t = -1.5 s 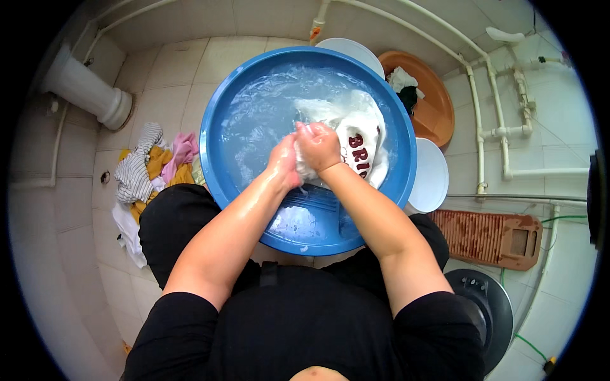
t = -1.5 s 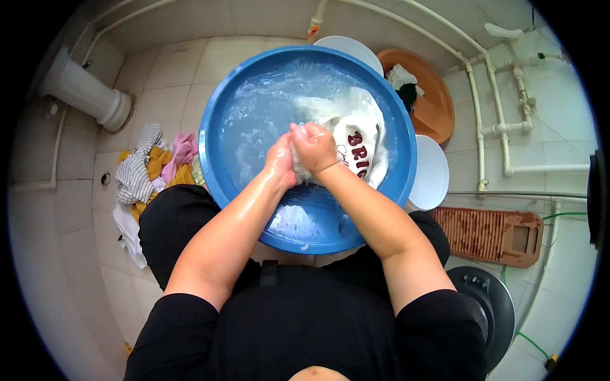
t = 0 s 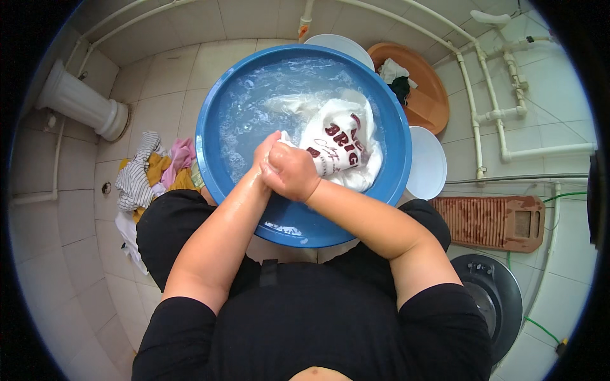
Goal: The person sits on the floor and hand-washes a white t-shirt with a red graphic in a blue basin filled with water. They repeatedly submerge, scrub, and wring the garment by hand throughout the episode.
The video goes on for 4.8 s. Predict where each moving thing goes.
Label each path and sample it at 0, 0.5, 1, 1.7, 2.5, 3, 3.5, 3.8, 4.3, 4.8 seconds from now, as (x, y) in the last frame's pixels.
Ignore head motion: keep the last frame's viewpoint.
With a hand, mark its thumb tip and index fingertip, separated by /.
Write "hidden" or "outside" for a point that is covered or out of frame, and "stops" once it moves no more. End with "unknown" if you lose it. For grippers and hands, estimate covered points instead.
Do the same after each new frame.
white t-shirt with red graphic: (335, 141) (326, 155) (326, 160) (329, 146) (333, 152) (340, 143) (347, 147) (339, 149) (337, 147) (347, 149)
left hand: (277, 132)/(288, 136) (315, 146)/(317, 165) (295, 157)/(300, 148) (267, 122)/(289, 122) (285, 128)/(307, 129) (263, 127)/(283, 124) (281, 130)/(291, 136) (284, 129)/(303, 130) (260, 126)/(274, 122) (284, 130)/(298, 137)
right hand: (273, 155)/(283, 155) (346, 134)/(354, 127) (321, 134)/(305, 123) (288, 151)/(290, 141) (309, 120)/(320, 121) (279, 149)/(287, 144) (274, 159)/(284, 159) (310, 119)/(315, 125) (289, 142)/(297, 135) (280, 153)/(289, 159)

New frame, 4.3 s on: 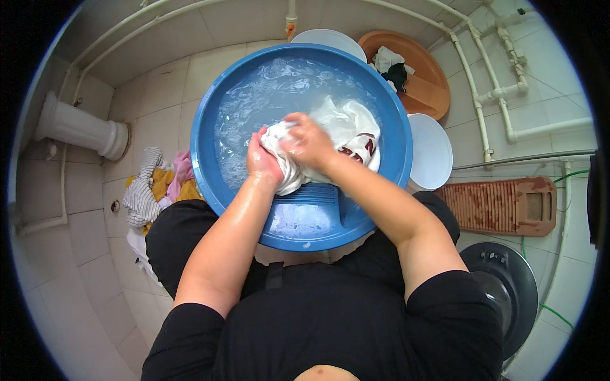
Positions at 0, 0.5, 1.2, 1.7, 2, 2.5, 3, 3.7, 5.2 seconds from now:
white t-shirt with red graphic: (335, 145) (344, 147) (313, 154) (324, 152) (327, 150) (309, 146) (328, 152) (317, 163) (308, 155)
left hand: (255, 131)/(269, 126) (278, 134)/(293, 139) (254, 121)/(268, 118) (267, 134)/(281, 133) (274, 131)/(292, 134) (276, 127)/(271, 122) (265, 123)/(285, 126) (293, 134)/(305, 140) (268, 122)/(283, 121)
right hand: (285, 145)/(292, 137) (275, 158)/(285, 163) (331, 137)/(342, 129) (260, 181)/(267, 172) (279, 146)/(286, 145) (323, 124)/(332, 114) (264, 177)/(262, 158) (301, 119)/(305, 110) (257, 193)/(271, 180)

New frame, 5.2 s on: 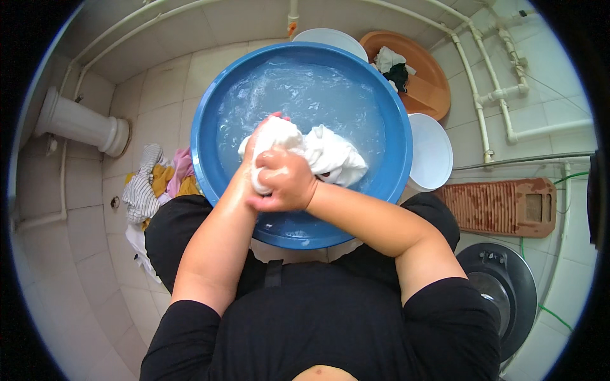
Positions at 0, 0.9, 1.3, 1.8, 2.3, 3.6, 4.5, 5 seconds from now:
white t-shirt with red graphic: (307, 152) (307, 151) (314, 149) (314, 152) (299, 152) (295, 147) (311, 162) (300, 149)
left hand: (267, 119)/(282, 119) (272, 125)/(268, 120) (265, 115)/(286, 118) (270, 119)/(279, 129) (258, 125)/(263, 121) (243, 115)/(266, 107) (306, 166)/(276, 164) (267, 118)/(283, 122)
right hand: (256, 190)/(270, 177) (325, 126)/(338, 132) (265, 160)/(271, 147) (263, 155)/(274, 157) (314, 129)/(327, 130) (301, 103)/(302, 95) (324, 142)/(324, 131) (316, 130)/(323, 123)

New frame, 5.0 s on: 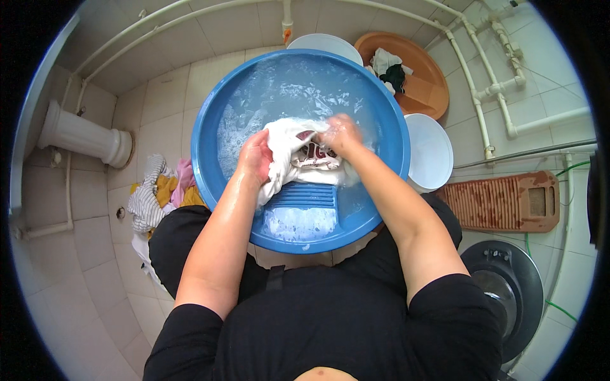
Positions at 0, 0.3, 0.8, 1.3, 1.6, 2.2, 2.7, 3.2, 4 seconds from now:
white t-shirt with red graphic: (300, 155) (299, 155) (300, 162) (301, 152) (301, 153) (298, 158) (300, 147) (288, 152) (283, 148)
left hand: (266, 127)/(282, 130) (267, 123)/(285, 126) (276, 133)/(291, 139) (269, 128)/(271, 129) (261, 126)/(287, 126) (269, 131)/(287, 132) (261, 124)/(285, 122) (268, 128)/(287, 130) (251, 130)/(272, 122)
right hand: (315, 136)/(323, 129) (256, 188)/(261, 171) (271, 150)/(279, 144) (322, 130)/(340, 125) (252, 177)/(260, 166) (275, 130)/(282, 130) (323, 126)/(336, 121) (264, 161)/(274, 154) (308, 136)/(320, 130)

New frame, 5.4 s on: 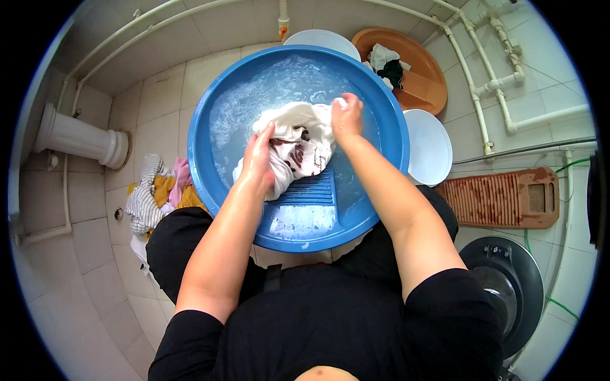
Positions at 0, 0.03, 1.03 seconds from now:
white t-shirt with red graphic: (291, 146) (290, 145) (265, 145)
left hand: (268, 124)/(270, 126) (266, 124)/(261, 125) (279, 138)/(290, 135)
right hand: (324, 105)/(336, 98) (330, 105)/(343, 99) (292, 128)/(298, 127)

